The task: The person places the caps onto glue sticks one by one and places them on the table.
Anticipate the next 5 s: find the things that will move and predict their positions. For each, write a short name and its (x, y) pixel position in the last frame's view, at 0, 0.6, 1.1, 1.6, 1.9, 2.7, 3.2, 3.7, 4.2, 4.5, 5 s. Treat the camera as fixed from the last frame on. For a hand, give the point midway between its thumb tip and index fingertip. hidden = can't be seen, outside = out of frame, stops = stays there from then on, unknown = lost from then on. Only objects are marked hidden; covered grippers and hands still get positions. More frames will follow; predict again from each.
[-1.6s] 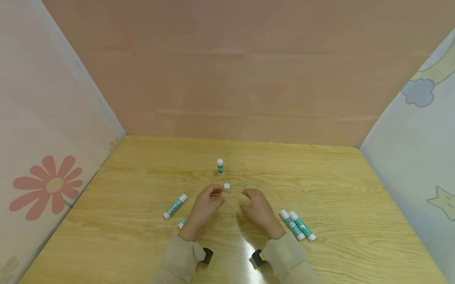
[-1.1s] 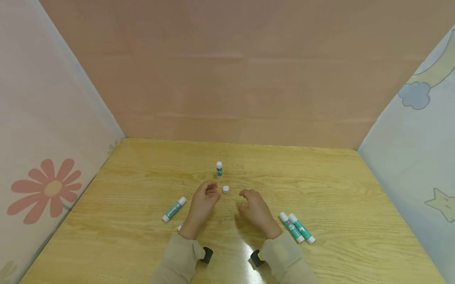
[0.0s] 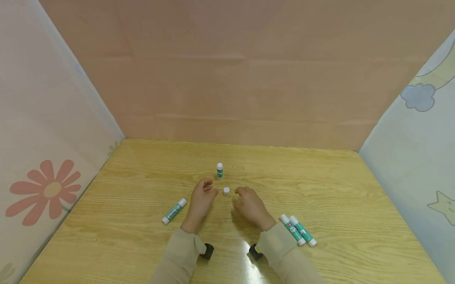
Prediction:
white glue stick cap: (226, 191) (226, 191) (226, 191) (226, 191) (226, 191) (226, 192) (226, 193) (228, 197) (229, 193) (230, 190) (238, 182)
left hand: (218, 186) (218, 182) (218, 179) (219, 176) (220, 175) (221, 171) (223, 171) (224, 172) (224, 173) (227, 171) (231, 172)
right hand: (238, 201) (236, 200) (234, 199) (233, 198) (231, 198) (227, 198) (227, 199) (228, 200) (230, 202) (232, 192) (240, 184)

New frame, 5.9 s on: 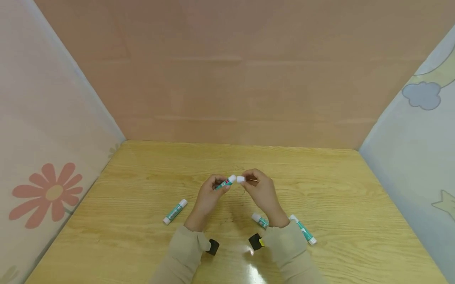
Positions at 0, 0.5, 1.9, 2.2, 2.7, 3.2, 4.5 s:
teal and white glue stick: (225, 184) (224, 187) (227, 193) (226, 195) (227, 196) (226, 198) (226, 202)
white glue stick cap: (240, 179) (242, 181) (242, 187) (241, 189) (240, 192) (239, 194) (237, 199)
left hand: (232, 183) (231, 187) (236, 195) (235, 196) (235, 198) (235, 199) (235, 204)
right hand: (245, 182) (245, 182) (247, 189) (246, 190) (244, 192) (243, 196) (241, 201)

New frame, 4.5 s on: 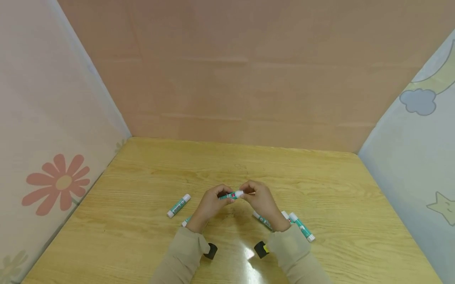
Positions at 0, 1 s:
white glue stick cap: (240, 194) (240, 203)

